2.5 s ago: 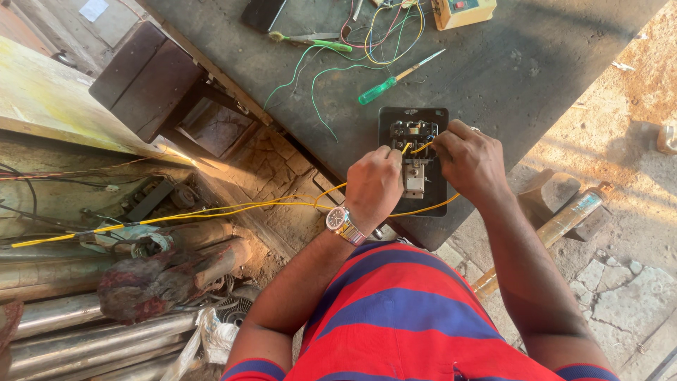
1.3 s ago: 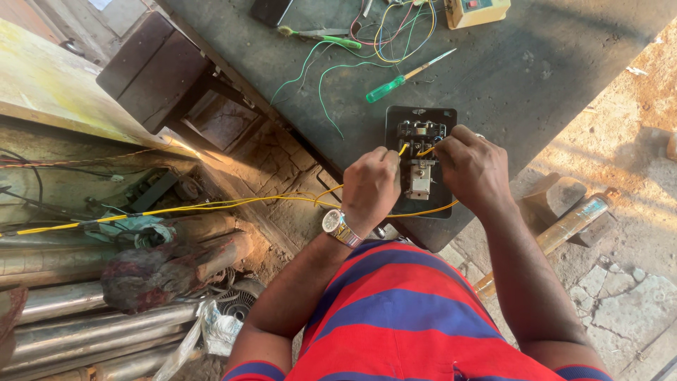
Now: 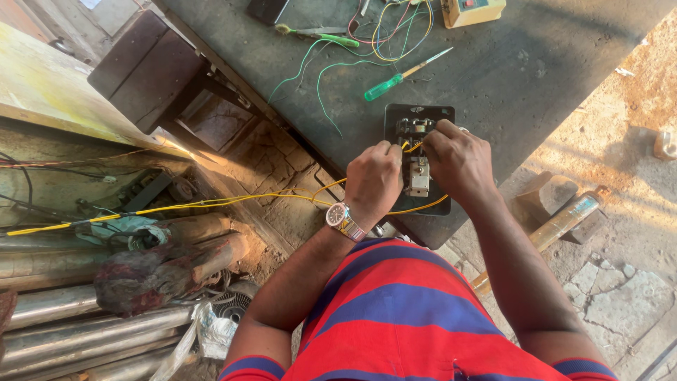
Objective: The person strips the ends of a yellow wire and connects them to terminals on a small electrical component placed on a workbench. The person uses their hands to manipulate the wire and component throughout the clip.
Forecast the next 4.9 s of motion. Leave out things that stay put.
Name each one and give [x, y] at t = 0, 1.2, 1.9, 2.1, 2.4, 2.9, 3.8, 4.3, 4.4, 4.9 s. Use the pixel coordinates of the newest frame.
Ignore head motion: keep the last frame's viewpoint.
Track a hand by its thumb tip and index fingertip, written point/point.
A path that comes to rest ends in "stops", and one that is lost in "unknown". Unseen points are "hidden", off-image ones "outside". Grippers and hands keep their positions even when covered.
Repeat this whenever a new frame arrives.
yellow wire: [408, 211] [411, 210] [411, 207] [405, 210] [386, 213] [392, 206] [364, 158] [371, 159] [371, 160] [370, 174]
left hand: [393, 164]/[395, 162] [393, 164]/[395, 164] [391, 165]/[394, 164] [384, 165]/[388, 165] [369, 153]/[365, 157] [359, 132]/[359, 127] [393, 106]/[394, 105] [395, 122]/[392, 122] [395, 122]/[393, 120] [407, 125]/[406, 126]
right hand: [426, 145]/[429, 147] [429, 143]/[434, 147] [434, 138]/[436, 140] [436, 139]/[438, 139] [449, 150]/[456, 147] [493, 149]/[498, 146] [464, 137]/[468, 137] [455, 126]/[458, 128] [447, 123]/[452, 127] [448, 129]/[453, 135]

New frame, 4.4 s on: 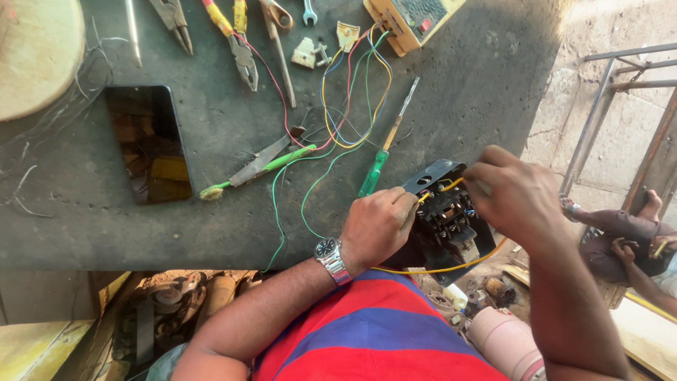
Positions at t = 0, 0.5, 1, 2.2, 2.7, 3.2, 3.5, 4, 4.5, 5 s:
yellow wire: [423, 272] [425, 278] [420, 274] [428, 294] [446, 305] [443, 307] [429, 304] [426, 308] [423, 315] [398, 339]
left hand: [414, 211]/[410, 209] [422, 200]/[420, 198] [426, 197]/[425, 200] [390, 249]/[392, 250] [414, 262]/[413, 259] [402, 261]/[401, 257] [394, 262]/[391, 258] [392, 262]/[389, 257] [391, 262]/[388, 257] [391, 271]/[388, 265]
right hand: [465, 180]/[467, 177] [466, 182]/[469, 180] [480, 187]/[474, 183] [508, 227]/[515, 223] [520, 224]/[521, 221] [499, 217]/[502, 212] [486, 215]/[487, 209] [483, 220]/[484, 213] [472, 243]/[471, 246] [429, 277]/[429, 284]

